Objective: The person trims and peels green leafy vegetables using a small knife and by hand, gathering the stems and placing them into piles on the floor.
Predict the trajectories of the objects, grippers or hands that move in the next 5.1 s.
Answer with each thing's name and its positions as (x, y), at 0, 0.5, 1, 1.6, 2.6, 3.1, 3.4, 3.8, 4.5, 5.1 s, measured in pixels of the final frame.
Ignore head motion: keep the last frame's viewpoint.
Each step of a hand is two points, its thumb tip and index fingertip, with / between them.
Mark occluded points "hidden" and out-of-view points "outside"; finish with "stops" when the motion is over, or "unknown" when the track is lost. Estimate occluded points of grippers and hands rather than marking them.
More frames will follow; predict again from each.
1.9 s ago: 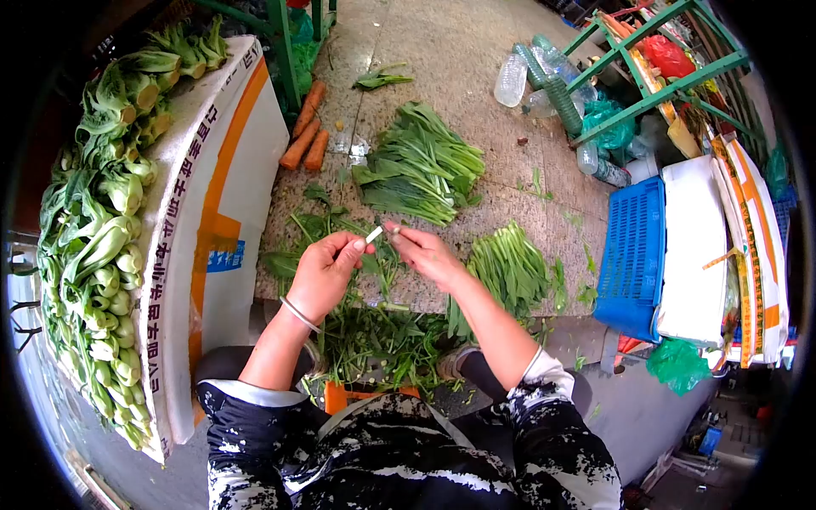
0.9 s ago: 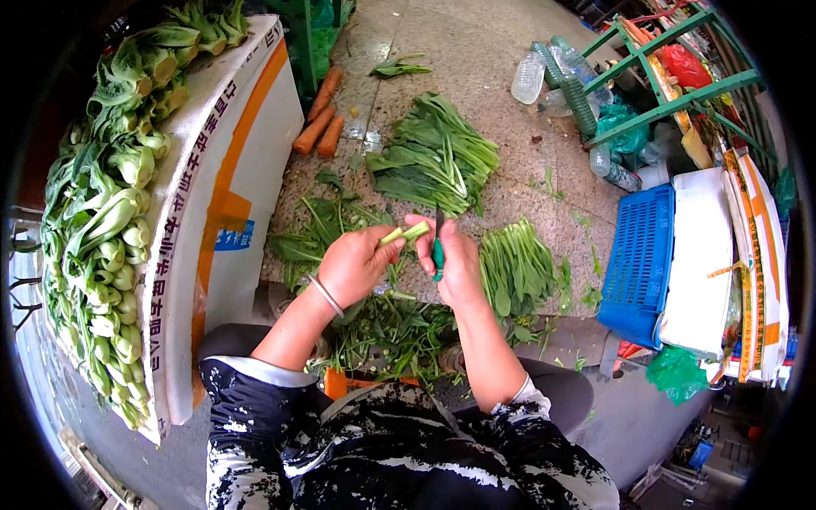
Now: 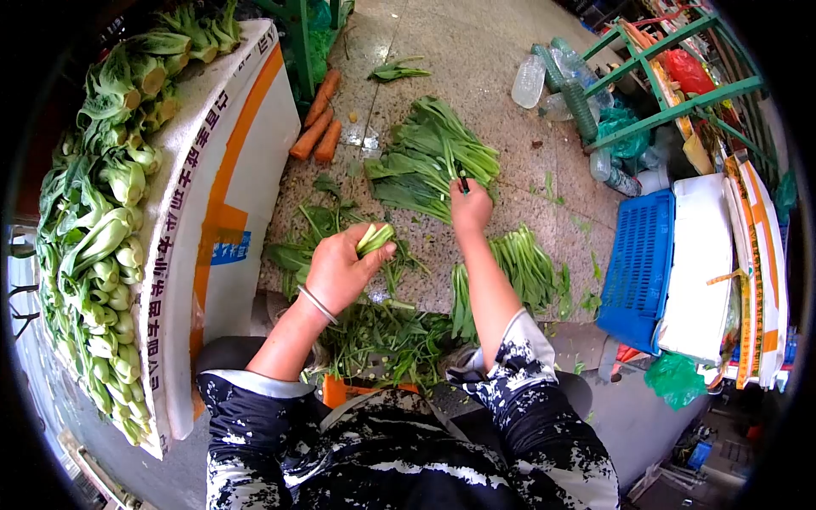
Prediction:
small green-handled knife: (463, 181) (435, 245) (451, 229) (466, 215) (439, 255) (435, 279) (429, 273) (433, 279) (439, 288) (408, 270)
bunch of leafy green stalks: (361, 249) (376, 263) (365, 251) (369, 259) (376, 274) (387, 281) (386, 276) (376, 262) (374, 268) (371, 269)
left hand: (392, 249)/(383, 231) (398, 267)/(385, 266) (392, 254)/(382, 257) (395, 256)/(391, 241) (392, 258)/(407, 224) (418, 294)/(423, 269) (414, 290)/(415, 277) (395, 268)/(393, 255) (408, 252)/(405, 233) (403, 280)/(393, 269)
right hand: (454, 182)/(461, 184) (426, 255)/(410, 243) (416, 226)/(425, 218) (455, 209)/(456, 210) (416, 253)/(423, 235) (435, 294)/(431, 256) (430, 290)/(430, 255) (490, 205)/(486, 212) (417, 281)/(422, 264) (413, 278)/(403, 255)

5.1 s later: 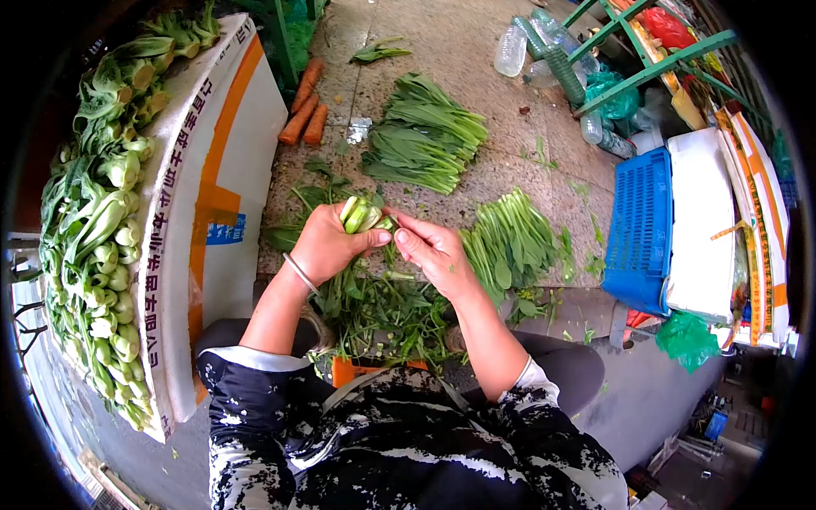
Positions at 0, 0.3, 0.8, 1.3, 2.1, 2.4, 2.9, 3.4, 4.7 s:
small green-handled knife: (394, 226) (403, 217) (437, 206) (458, 200) (415, 223) (404, 227) (423, 215) (434, 208) (455, 160)
bunch of leafy green stalks: (357, 227) (359, 225) (353, 210) (349, 215) (368, 233) (366, 232) (336, 206) (350, 221) (354, 222)
left hand: (390, 235)/(380, 226) (389, 238)/(378, 231) (382, 214)/(373, 205) (376, 220)/(368, 208) (397, 245)/(391, 225) (393, 244)/(385, 232) (364, 208)/(353, 199) (366, 228)/(354, 212) (374, 234)/(361, 213)
right hand: (398, 232)/(389, 213) (409, 218)/(397, 206) (453, 161)/(456, 176) (448, 169)/(451, 176) (427, 221)/(418, 207) (404, 238)/(399, 209) (436, 202)/(436, 212) (411, 207)/(416, 208) (449, 167)/(458, 158)

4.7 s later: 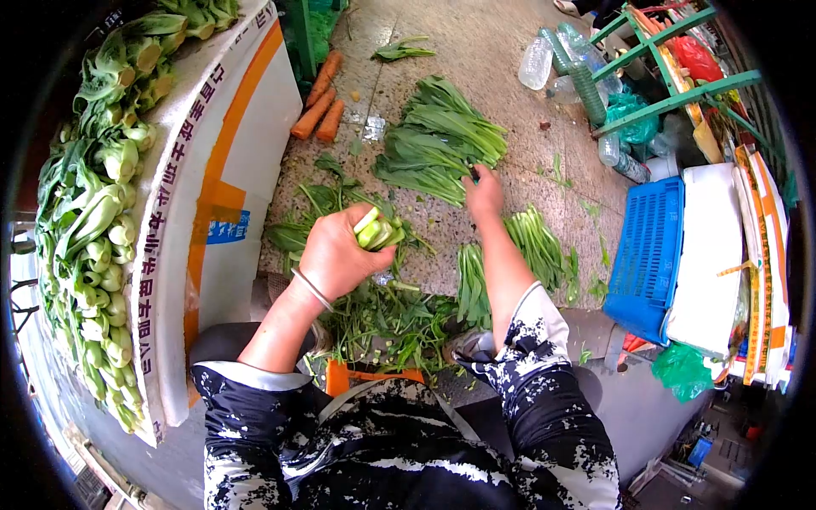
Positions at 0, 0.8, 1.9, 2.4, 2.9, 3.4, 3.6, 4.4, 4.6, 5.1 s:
small green-handled knife: (473, 172) (434, 264) (470, 201) (471, 214) (487, 243) (467, 274) (492, 238) (443, 260) (476, 233) (451, 254)
bunch of leafy green stalks: (369, 236) (384, 256) (369, 234) (386, 258) (393, 294) (398, 295) (391, 296) (392, 288) (396, 286) (401, 294)
left hand: (389, 250)/(377, 227) (406, 276)/(393, 259) (386, 246)/(375, 216) (395, 265)/(399, 232) (410, 330)/(425, 295) (408, 335)/(426, 305) (408, 339)/(422, 309) (414, 317)/(417, 284) (413, 317)/(419, 284) (410, 329)/(421, 297)
right hand: (466, 179)/(476, 170) (435, 247)/(413, 224) (454, 189)/(466, 189) (442, 206)/(462, 190) (480, 254)/(471, 215) (463, 285)/(459, 239) (484, 258)/(482, 219) (438, 270)/(438, 232) (469, 246)/(476, 209) (453, 268)/(442, 233)

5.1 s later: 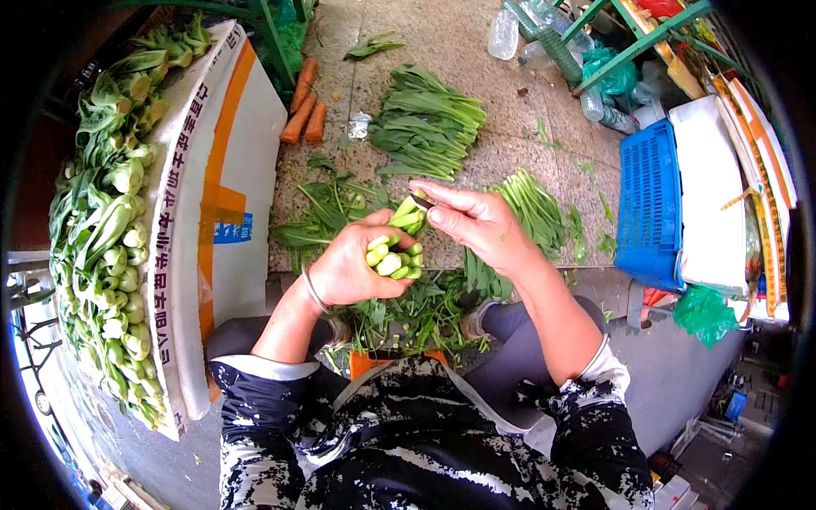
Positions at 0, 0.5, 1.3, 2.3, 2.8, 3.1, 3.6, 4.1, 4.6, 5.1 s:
bunch of leafy green stalks: (391, 254) (392, 263) (391, 265) (367, 239) (487, 245) stops
left hand: (404, 286)/(410, 253) (410, 295)/(417, 268) (404, 249)/(405, 220) (357, 209)/(365, 197) (359, 212)/(346, 193) (361, 204)/(345, 188) (364, 193)/(355, 177) (365, 202)/(354, 184) (360, 200)/(351, 183) (350, 196)/(343, 180)
right hand: (430, 214)/(418, 188) (412, 232)/(405, 207) (398, 232)/(403, 208) (362, 279)/(377, 241) (490, 266)/(507, 237) (508, 248)/(528, 224) (503, 256)/(545, 243) (497, 251)/(494, 258) (489, 287)/(498, 291) (455, 157)/(448, 163)

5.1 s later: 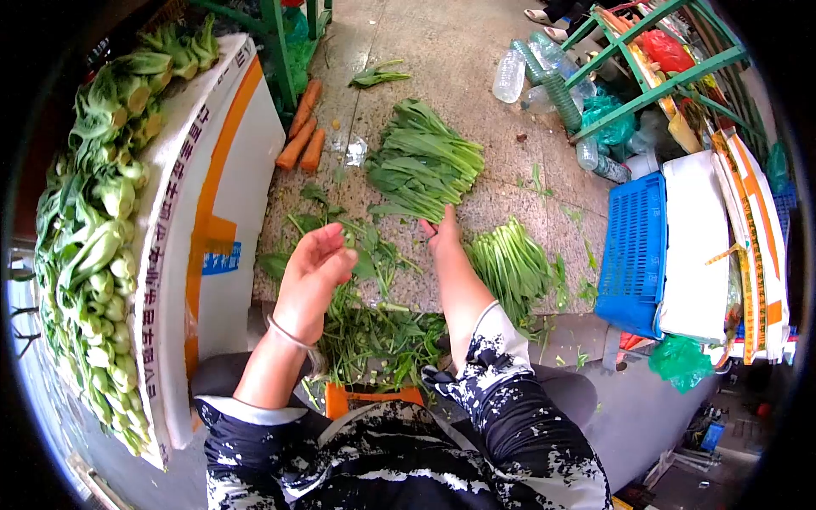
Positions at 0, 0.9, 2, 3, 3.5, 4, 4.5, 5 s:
small green-handled knife: hidden (418, 236) (424, 239) (459, 287) (455, 273) (439, 284) (432, 305) (448, 269)
bunch of leafy green stalks: (411, 204) (405, 199) (408, 208) (399, 360) (374, 325) (373, 316) (367, 323) (369, 316)
left hand: (349, 252)/(341, 230) (353, 250)/(345, 228) (353, 250)/(346, 225) (421, 374)/(430, 269) (401, 325)/(404, 289) (397, 319)/(398, 271) (392, 329)/(396, 281) (396, 323)/(396, 272)
right hand: (449, 202)/(441, 207) (435, 213)/(431, 219) (441, 214)/(434, 217) (423, 322)/(428, 293) (455, 256)/(424, 241) (434, 298)/(421, 262) (434, 325)/(410, 274) (443, 285)/(434, 248)

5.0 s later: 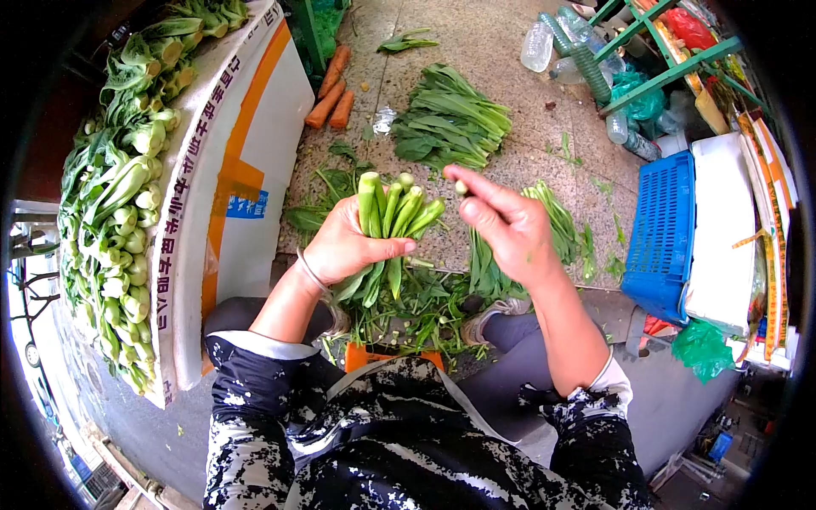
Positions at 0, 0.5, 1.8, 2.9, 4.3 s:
small green-handled knife: (467, 194) (441, 211) (452, 228) (445, 235) (425, 247)
bunch of leafy green stalks: (385, 235) (383, 231) (385, 257) (396, 250) (369, 237)
left hand: (414, 253)/(416, 203) (410, 238)/(406, 190) (384, 291)/(427, 239) (402, 269)/(424, 224) (361, 184)/(397, 186)
right hand: (462, 209)/(453, 173) (441, 225)/(430, 189) (453, 246)/(440, 201) (442, 250)/(427, 212) (397, 266)/(417, 258)

